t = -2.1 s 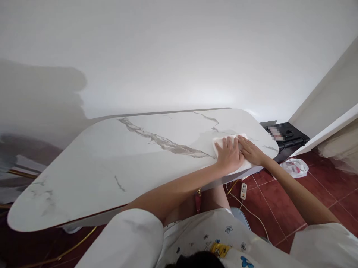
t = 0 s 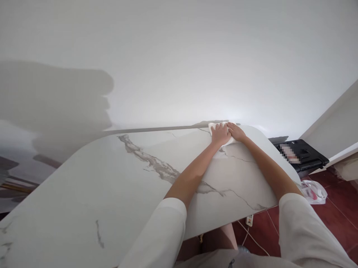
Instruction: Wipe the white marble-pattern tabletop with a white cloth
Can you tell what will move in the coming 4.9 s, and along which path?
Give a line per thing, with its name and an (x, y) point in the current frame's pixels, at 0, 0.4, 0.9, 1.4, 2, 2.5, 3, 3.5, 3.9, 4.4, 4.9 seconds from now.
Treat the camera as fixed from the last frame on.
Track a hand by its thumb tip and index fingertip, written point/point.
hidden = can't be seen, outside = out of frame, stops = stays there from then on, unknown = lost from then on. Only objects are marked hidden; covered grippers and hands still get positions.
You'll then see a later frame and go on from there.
white folded cloth: (223, 134) (225, 143) (230, 159) (237, 184) (253, 179) (234, 152) (221, 133) (228, 132) (232, 134) (241, 154) (251, 178)
left hand: (229, 131)/(226, 125) (232, 141)/(229, 132) (238, 157)/(233, 145) (246, 185)/(239, 166) (263, 180)/(255, 162) (241, 150)/(236, 139) (228, 132)/(225, 125) (235, 129)/(232, 124) (240, 133)/(236, 126) (250, 153)/(245, 142) (262, 180)/(254, 163)
right hand: (229, 128)/(225, 124) (232, 136)/(228, 131) (237, 151)/(230, 143) (244, 176)/(236, 162) (259, 170)/(249, 159) (238, 144)/(231, 138) (226, 129)/(222, 124) (234, 127)/(229, 123) (237, 130)/(233, 125) (246, 147)/(241, 140) (258, 171)/(249, 159)

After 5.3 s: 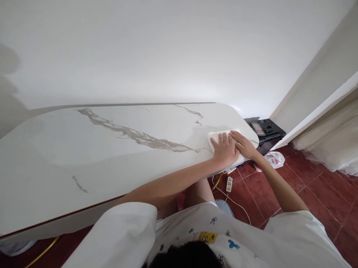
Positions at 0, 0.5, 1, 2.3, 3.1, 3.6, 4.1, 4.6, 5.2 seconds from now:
white folded cloth: (228, 148) (228, 138) (210, 120) (210, 110) (218, 126) (226, 140) (233, 145) (237, 140) (216, 118)
left hand: (236, 147)/(231, 136) (235, 136)/(230, 127) (216, 117)/(213, 112) (217, 108)/(214, 104) (225, 124)/(221, 117) (234, 138)/(228, 129) (243, 144)/(235, 134) (244, 136)/(238, 128) (223, 115)/(220, 110)
right hand: (235, 143)/(228, 134) (233, 133)/(226, 127) (215, 115)/(211, 111) (217, 107)/(212, 103) (224, 121)/(219, 116) (233, 134)/(226, 127) unknown

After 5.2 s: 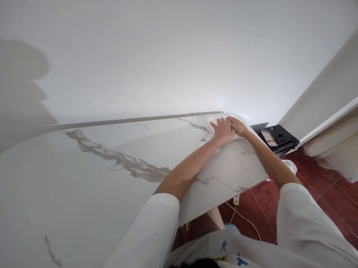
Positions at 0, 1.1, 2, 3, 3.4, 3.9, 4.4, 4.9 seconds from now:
white folded cloth: (224, 129) (220, 119) (239, 146) (255, 151) (243, 135) (232, 122) (226, 121) (203, 123)
left hand: (233, 127)/(228, 120) (228, 117)/(225, 112) (250, 146)/(243, 136) (265, 150)/(257, 139) (252, 133)/(248, 126) (240, 120)/(237, 115) (233, 119)/(231, 113) (210, 120)/(209, 114)
right hand: (231, 124)/(225, 119) (227, 115)/(222, 111) (245, 140)/(239, 133) (259, 143)/(251, 137) (248, 130)/(242, 124) (239, 118)/(235, 114) (232, 116)/(229, 112) (211, 117)/(207, 113)

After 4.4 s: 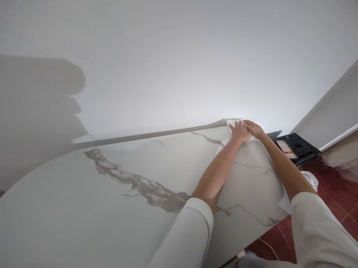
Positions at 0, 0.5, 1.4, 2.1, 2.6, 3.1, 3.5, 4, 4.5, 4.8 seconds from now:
white folded cloth: (241, 131) (217, 134) (104, 157) (75, 158) (47, 208) outside outside (50, 242) (78, 172) (86, 159)
left hand: (249, 130)/(245, 123) (225, 132)/(223, 125) (102, 159)/(109, 141) (61, 155)/(75, 141) (24, 209)/(48, 180) outside outside (28, 241)/(53, 207) (65, 170)/(81, 154) (73, 155)/(86, 143)
right hand: (247, 126)/(242, 121) (225, 128)/(220, 123) (107, 149)/(109, 143) (71, 154)/(85, 145) (18, 213)/(58, 181) outside outside (30, 250)/(54, 210) (68, 172)/(81, 157) (76, 158)/(86, 145)

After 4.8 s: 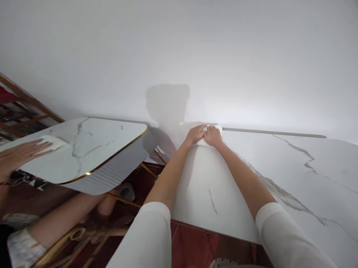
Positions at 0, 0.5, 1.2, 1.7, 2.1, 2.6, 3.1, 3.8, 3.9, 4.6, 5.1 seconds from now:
white folded cloth: (206, 135) (208, 134) (218, 133) (220, 139) (212, 161) (201, 194) (213, 204) (220, 151) (220, 146) (222, 133) (233, 133)
left hand: (204, 131)/(207, 126) (206, 131)/(209, 126) (217, 131)/(220, 126) (218, 137)/(221, 131) (211, 157)/(213, 147) (196, 191)/(200, 173) (208, 199)/(209, 180) (218, 150)/(220, 141) (219, 145)/(221, 137) (220, 132)/(221, 126) (231, 132)/(232, 126)
right hand: (206, 132)/(208, 127) (208, 132)/(209, 127) (221, 131)/(222, 129) (222, 138)/(224, 132) (214, 157)/(218, 147) (201, 194)/(207, 175) (214, 203)/(216, 182) (222, 150)/(222, 142) (223, 145)/(223, 138) (224, 132)/(223, 128) (235, 132)/(234, 127)

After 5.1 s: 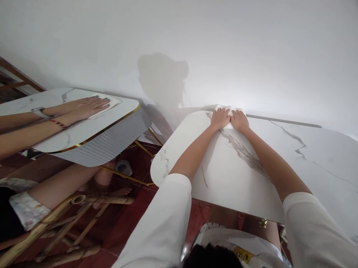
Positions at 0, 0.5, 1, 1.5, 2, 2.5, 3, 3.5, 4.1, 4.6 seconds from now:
white folded cloth: (230, 117) (229, 124) (227, 138) (220, 161) (220, 172) (230, 162) (231, 133) (230, 120) (229, 117) (238, 119)
left hand: (228, 116)/(230, 110) (227, 122)/(229, 115) (224, 137)/(227, 128) (217, 160)/(219, 146) (217, 172)/(218, 155) (227, 162)/(226, 147) (229, 132)/(231, 124) (228, 120)/(230, 113) (228, 116)/(231, 110) (236, 117)/(238, 112)
right hand: (233, 116)/(232, 111) (232, 123)/(232, 116) (229, 138)/(230, 129) (222, 161)/(224, 148) (223, 174)/(224, 157) (232, 162)/(231, 149) (234, 132)/(233, 125) (233, 120)/(232, 114) (233, 116)/(233, 111) (242, 118)/(240, 113)

